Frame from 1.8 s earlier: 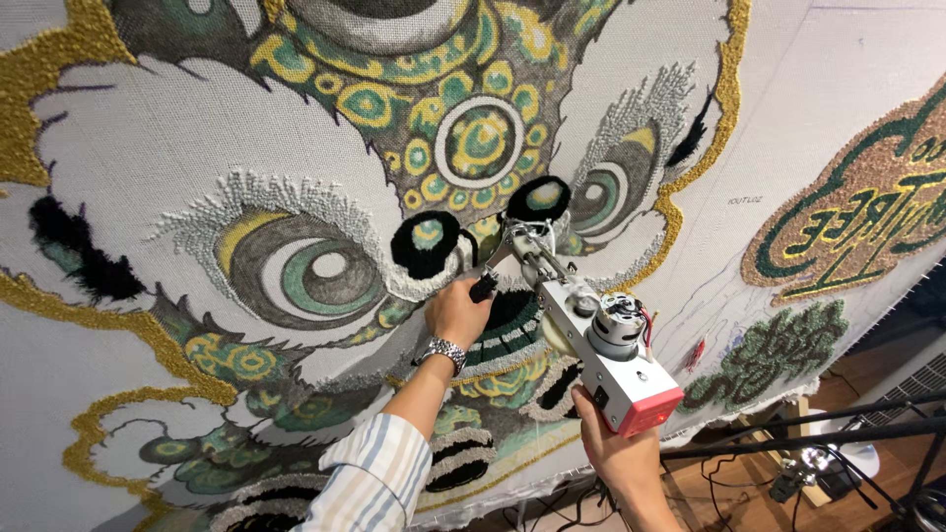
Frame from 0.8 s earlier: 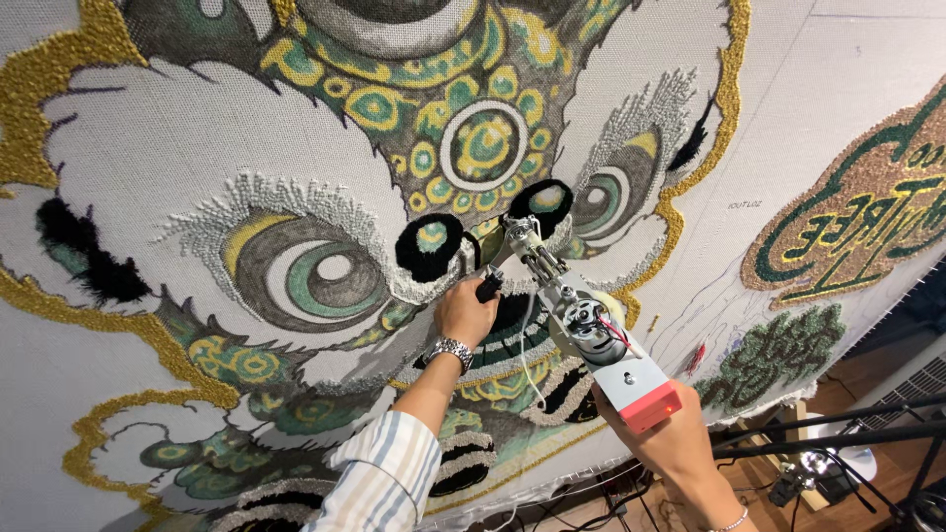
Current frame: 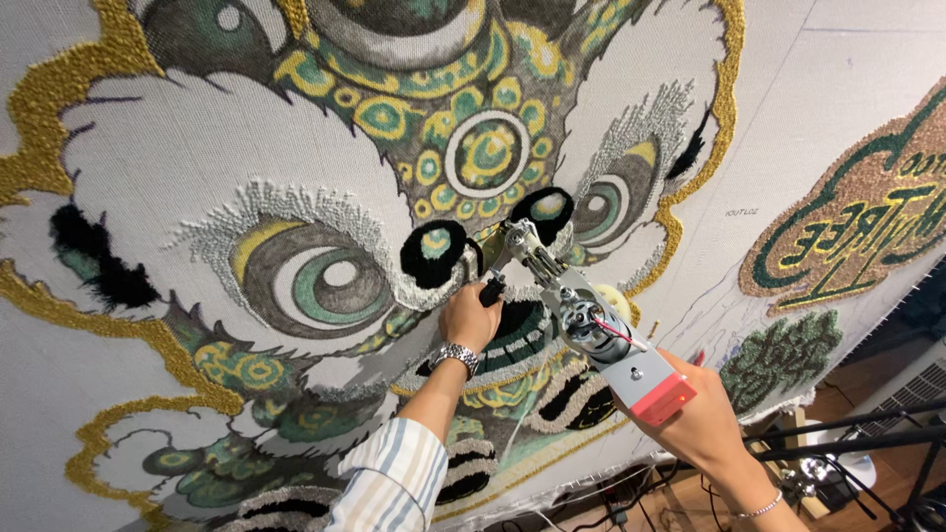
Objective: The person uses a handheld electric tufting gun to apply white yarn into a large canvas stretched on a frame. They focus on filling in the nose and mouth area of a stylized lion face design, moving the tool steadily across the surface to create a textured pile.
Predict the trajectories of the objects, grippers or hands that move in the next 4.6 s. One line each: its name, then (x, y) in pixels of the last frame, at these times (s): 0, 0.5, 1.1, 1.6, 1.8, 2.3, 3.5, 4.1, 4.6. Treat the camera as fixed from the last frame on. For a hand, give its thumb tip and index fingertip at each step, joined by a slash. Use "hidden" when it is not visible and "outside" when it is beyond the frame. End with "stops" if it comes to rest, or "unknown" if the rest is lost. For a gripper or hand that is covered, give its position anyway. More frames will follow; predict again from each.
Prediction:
white and pink electric tufting gun: (602, 335) (607, 328) (606, 327) (610, 328) (614, 332) (680, 340) (684, 385) (675, 379) (668, 374)
white yarn strand: (523, 417) hidden hidden hidden hidden (542, 404) (552, 435) (551, 431) (550, 427)
left hand: (497, 298)/(484, 286) (495, 299)/(485, 284) (494, 296)/(489, 287) (497, 294)/(491, 289) (498, 296)/(493, 290) (577, 321)/(577, 321) (566, 374)/(566, 381) (556, 371)/(554, 380) (566, 363)/(553, 373)
right hand: (620, 389)/(625, 358) (614, 386)/(620, 366) (602, 383)/(615, 360) (602, 383)/(617, 368) (606, 386)/(615, 377) (694, 400)/(678, 395) (705, 443)/(670, 435) (695, 434)/(662, 428) (681, 426)/(654, 423)

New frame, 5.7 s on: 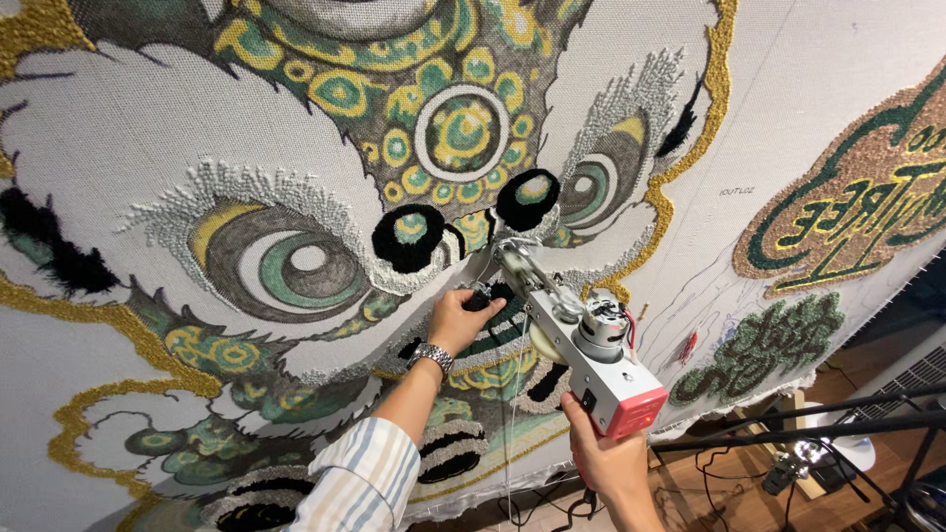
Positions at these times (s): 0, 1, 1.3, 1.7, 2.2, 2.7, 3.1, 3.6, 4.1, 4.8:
white and pink electric tufting gun: (581, 346) (583, 339) (582, 339) (582, 338) (583, 336) (584, 329) (585, 324) (589, 323) (590, 320) (596, 310)
white yarn strand: (510, 399) (538, 401) (532, 402) hidden hidden hidden hidden (516, 375) (516, 366) (507, 367)
left hand: (503, 304)/(485, 312) (506, 293)/(488, 303) (506, 290)/(488, 303) (508, 289)/(486, 300) (508, 285)/(490, 295) (508, 282)/(492, 294) (505, 280)/(492, 290) (513, 277)/(499, 287) (513, 272)/(502, 281) (513, 266)/(495, 276)
right hand: (567, 400)/(571, 405) (569, 397)/(575, 387) (567, 398)/(576, 389) (567, 396)/(581, 381) (568, 390)/(584, 371) (577, 385)/(591, 356) (583, 385)/(594, 374) (610, 383)/(614, 348) (605, 380)/(613, 351) (595, 370)/(607, 345)

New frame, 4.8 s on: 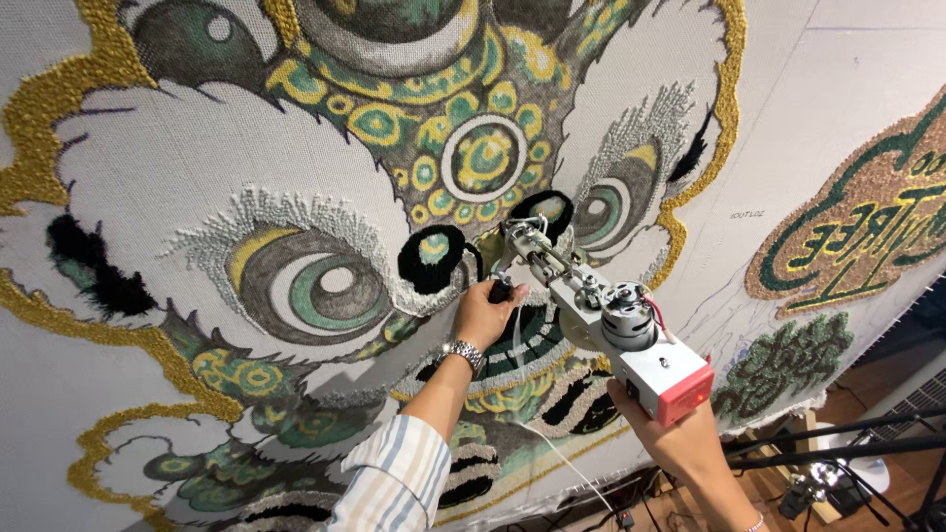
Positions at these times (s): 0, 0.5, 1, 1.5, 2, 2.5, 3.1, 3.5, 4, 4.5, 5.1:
white and pink electric tufting gun: (610, 331) (611, 330) (655, 333) (727, 361) (731, 390) (695, 390) (682, 385) (674, 382) (617, 365) (606, 372) (614, 368)
white yarn strand: (523, 387) (531, 398) (568, 387) (590, 419) (602, 433) (575, 444) (570, 444) (569, 437) (562, 418) (582, 411) (574, 405)
left hand: (527, 288)/(509, 298) (527, 287)/(509, 299) (557, 310)/(550, 293) (603, 332)/(591, 311) (603, 353)/(603, 363) (583, 369)/(579, 377) (575, 366)/(573, 375) (576, 356)/(569, 361) (546, 327)/(541, 331) (536, 323)/(522, 338) (538, 314)/(526, 329)
right hand: (612, 390)/(623, 365) (609, 390)/(625, 371) (655, 394)/(653, 391) (754, 430)/(709, 408) (756, 456)/(707, 433) (722, 452)/(683, 439) (708, 447)/(681, 433) (690, 443)/(658, 434) (615, 419)/(617, 427) (596, 421)/(598, 438) (600, 411)/(602, 429)

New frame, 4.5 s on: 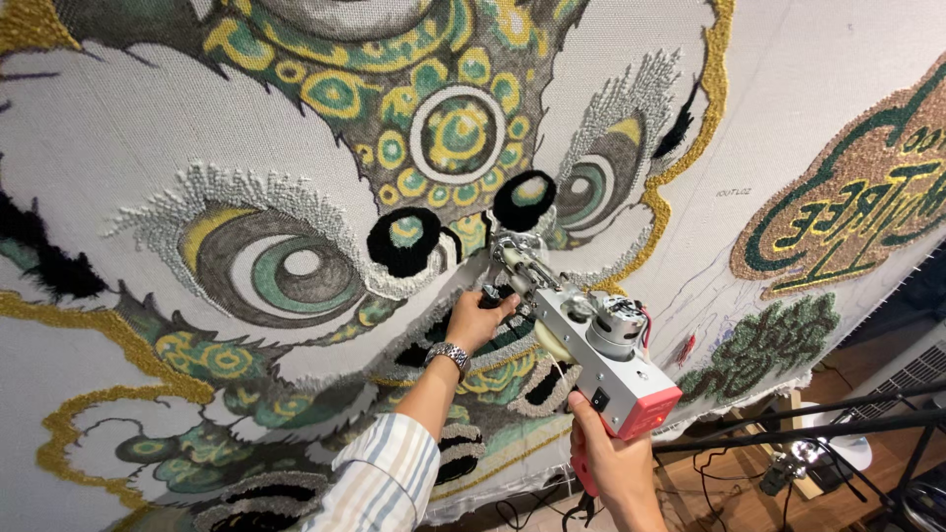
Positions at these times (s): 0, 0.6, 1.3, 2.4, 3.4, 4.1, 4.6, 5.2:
white and pink electric tufting gun: (588, 349) (596, 344) (600, 334) (602, 335) (644, 346) (700, 369) (674, 365) (657, 354)
white yarn strand: (563, 387) (555, 382) (533, 426) (548, 397) (556, 397) (582, 415) (556, 419) (567, 413)
left hand: (519, 299)/(505, 315) (521, 290)/(509, 305) (521, 280)/(511, 295) (528, 278)/(521, 293) (548, 302)/(541, 293) (586, 330)/(587, 334) (569, 350)/(566, 353) (563, 337)/(554, 341)
right hand: (576, 398)/(578, 414) (579, 389)/(581, 406) (580, 382)/(583, 399) (587, 388)/(589, 390) (633, 405)/(634, 399) (710, 436)/(682, 413) (689, 431)/(665, 417) (670, 412)/(649, 404)

